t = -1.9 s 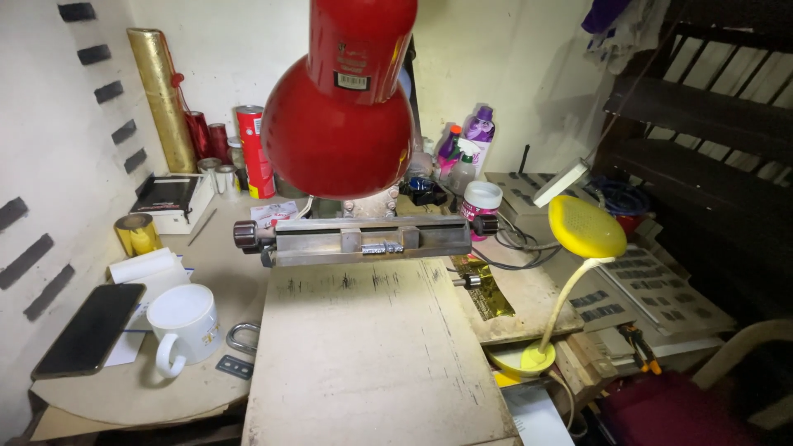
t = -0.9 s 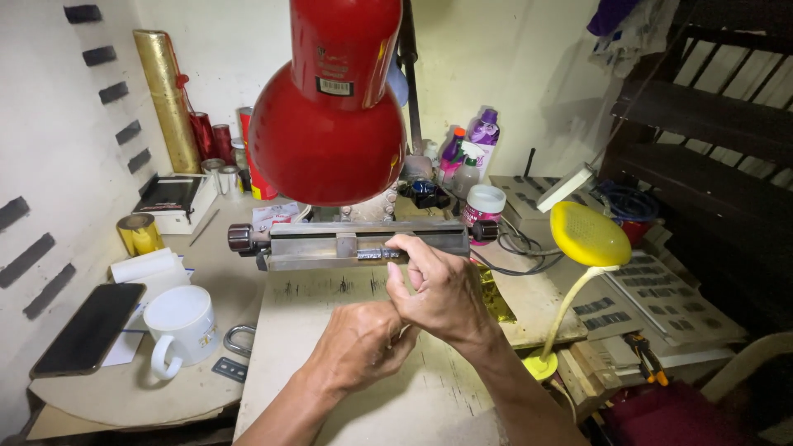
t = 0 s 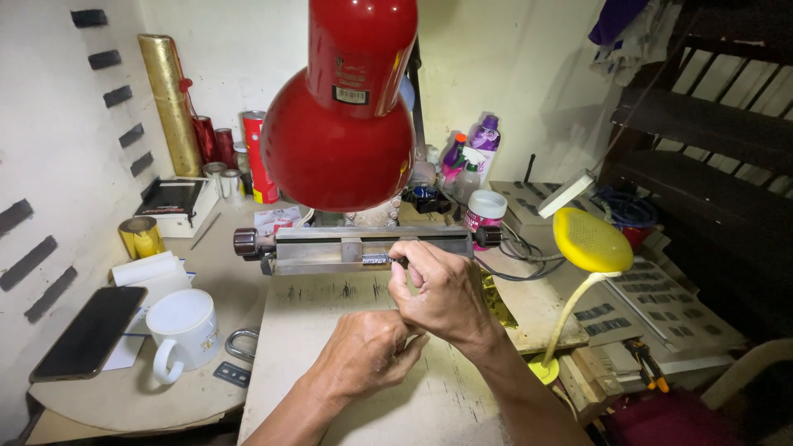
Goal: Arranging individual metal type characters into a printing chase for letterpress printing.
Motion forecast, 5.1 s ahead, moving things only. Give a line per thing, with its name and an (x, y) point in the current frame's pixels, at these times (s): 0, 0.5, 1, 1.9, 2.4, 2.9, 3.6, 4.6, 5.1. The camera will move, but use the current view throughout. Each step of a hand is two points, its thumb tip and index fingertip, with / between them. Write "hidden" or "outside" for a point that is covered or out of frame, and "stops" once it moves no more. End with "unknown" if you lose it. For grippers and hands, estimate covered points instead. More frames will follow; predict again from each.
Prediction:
left hand: (419, 338)/(389, 353) (417, 338)/(401, 349) (405, 296)/(396, 283) (405, 305)/(382, 325) (402, 305)/(381, 328) (405, 307)/(381, 330) (407, 320)/(395, 344) outside outside/(179, 432)
right hand: (403, 268)/(393, 258) (401, 261)/(399, 256) (425, 285)/(418, 287) (404, 263)/(398, 250) (393, 259)/(390, 251) (427, 294)/(424, 278) (423, 364)/(416, 362) (547, 326)/(540, 343) unknown

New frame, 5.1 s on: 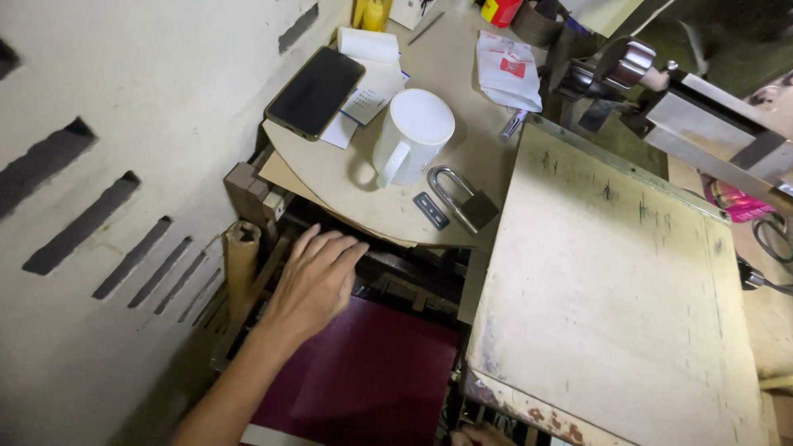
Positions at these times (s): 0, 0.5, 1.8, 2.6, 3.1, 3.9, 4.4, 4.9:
left hand: (349, 264)/(364, 248) (358, 259)/(328, 265) (337, 266)/(320, 259) (338, 272)/(344, 249) (335, 273)/(342, 249) (330, 283)/(339, 255) outside outside

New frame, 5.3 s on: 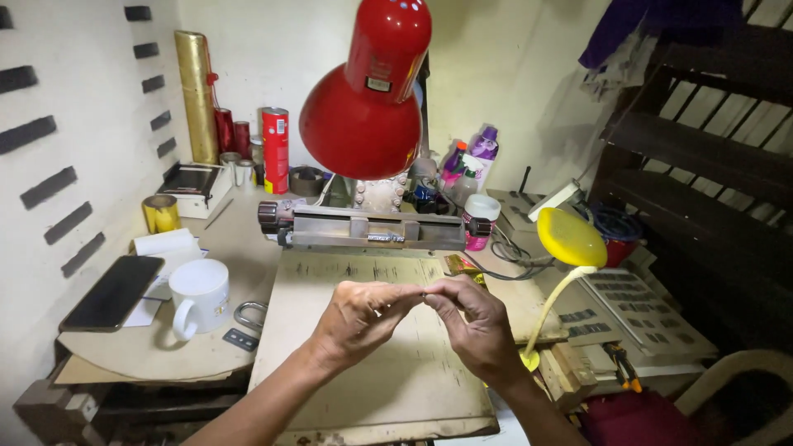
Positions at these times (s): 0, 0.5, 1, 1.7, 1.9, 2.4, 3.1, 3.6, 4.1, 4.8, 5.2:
small thin metal spacer: (424, 292) (405, 240) (399, 239) (389, 236) (397, 237) hidden hidden (395, 238) (396, 238) hidden hidden
left hand: (419, 303)/(427, 290) (391, 298)/(394, 273) (389, 299)/(392, 280) (386, 300)/(389, 283) (386, 302)/(389, 282) (386, 303)/(388, 285) (383, 301)/(386, 286) (381, 300)/(384, 286) (380, 300)/(384, 285) (404, 331)/(413, 320) (344, 319)/(355, 312)
right hand: (429, 302)/(424, 292) (416, 245)/(412, 238) (409, 242)/(405, 236) (397, 243)/(393, 233) (419, 247)/(415, 228) (493, 241)/(494, 218) (404, 252)/(405, 232) (398, 244)/(396, 233) (408, 241)/(402, 236) (431, 315)/(431, 307) (650, 363)/(634, 387)

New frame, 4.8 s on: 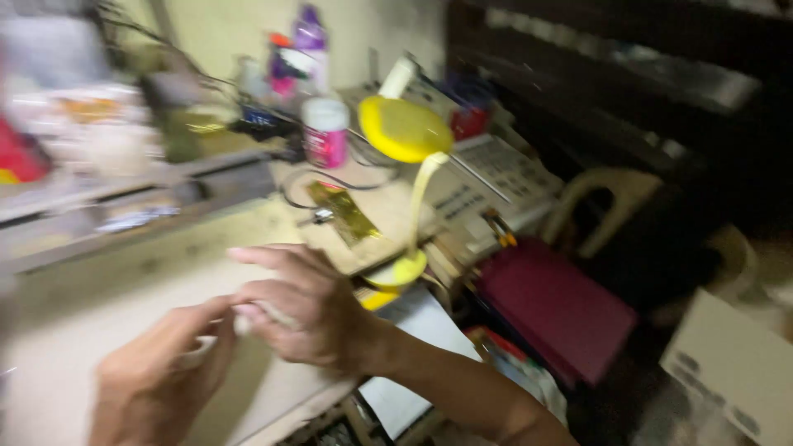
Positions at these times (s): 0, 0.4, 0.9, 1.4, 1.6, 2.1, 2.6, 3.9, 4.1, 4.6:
orange and black pliers: (499, 229) (499, 229) (500, 229) (521, 255) (528, 289) outside outside outside outside outside
left hand: (233, 324)/(235, 309) (182, 318)/(196, 302) (242, 323)/(238, 300) (228, 304)/(231, 301) (237, 296)/(235, 303) outside outside outside outside (401, 443)/(400, 439)
right hand: (241, 304)/(237, 295) (513, 234)/(506, 258) (502, 251)/(508, 224) (520, 261)/(517, 244) (520, 316)/(531, 281) outside outside outside outside outside

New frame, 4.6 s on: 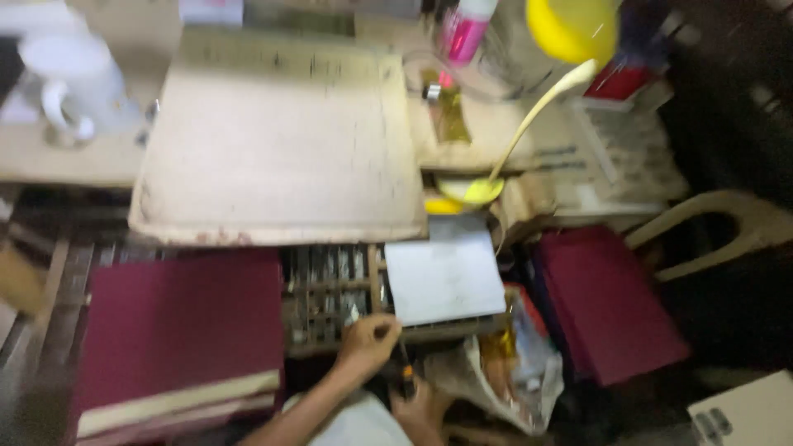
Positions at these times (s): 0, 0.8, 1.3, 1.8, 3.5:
orange and black pliers: (406, 374) (364, 379) (333, 394) (341, 402) (623, 138)
small thin metal spacer: hidden (361, 313) (361, 323) (374, 335) hidden
left hand: (399, 325)/(399, 323) (352, 310)/(360, 300) (357, 320)/(365, 314) (366, 325)/(374, 324) (465, 285)/(477, 232)
right hand: (391, 384)/(396, 388) (394, 388)/(386, 366) (381, 402)/(368, 394) (392, 409)/(378, 414) (504, 260)/(482, 249)

